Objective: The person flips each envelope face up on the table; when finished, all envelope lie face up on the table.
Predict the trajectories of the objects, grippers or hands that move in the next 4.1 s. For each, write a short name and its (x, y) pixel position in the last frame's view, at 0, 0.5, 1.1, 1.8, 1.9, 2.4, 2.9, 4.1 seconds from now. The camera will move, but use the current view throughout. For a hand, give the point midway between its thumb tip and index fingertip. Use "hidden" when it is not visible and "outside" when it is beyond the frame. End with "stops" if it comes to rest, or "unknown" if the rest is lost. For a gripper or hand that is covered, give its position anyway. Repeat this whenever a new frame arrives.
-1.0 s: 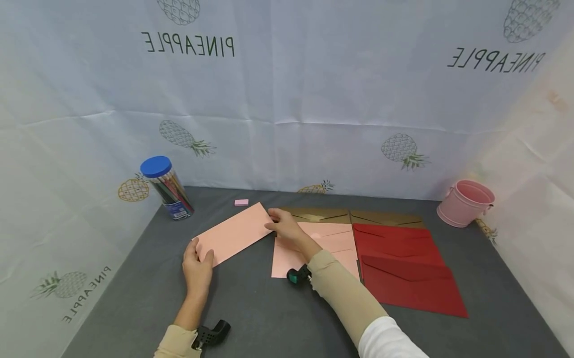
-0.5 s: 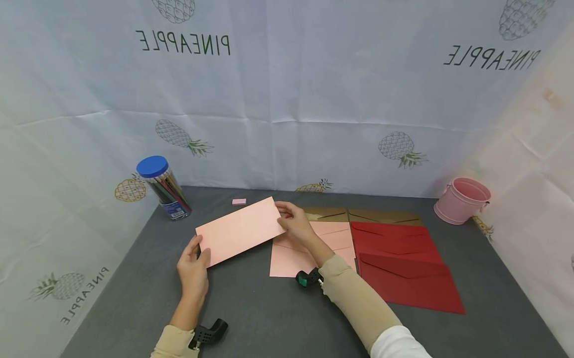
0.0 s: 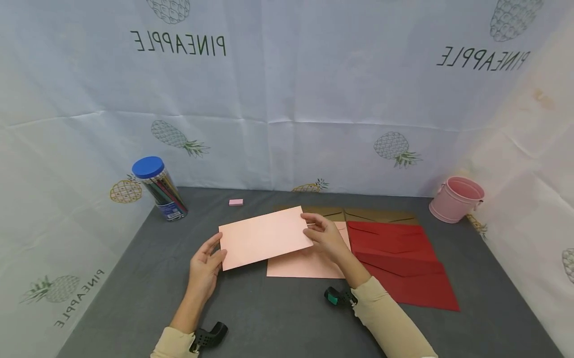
pink envelope: (265, 238) (272, 243) (283, 215) (304, 205) (308, 207) (320, 222) (313, 219) (312, 273)
left hand: (221, 243) (228, 246) (243, 230) (304, 227) (298, 225) (281, 220) (271, 218) (268, 265)
right hand: (302, 225) (311, 233) (323, 212) (299, 229) (296, 231) (317, 218) (357, 208) (349, 267)

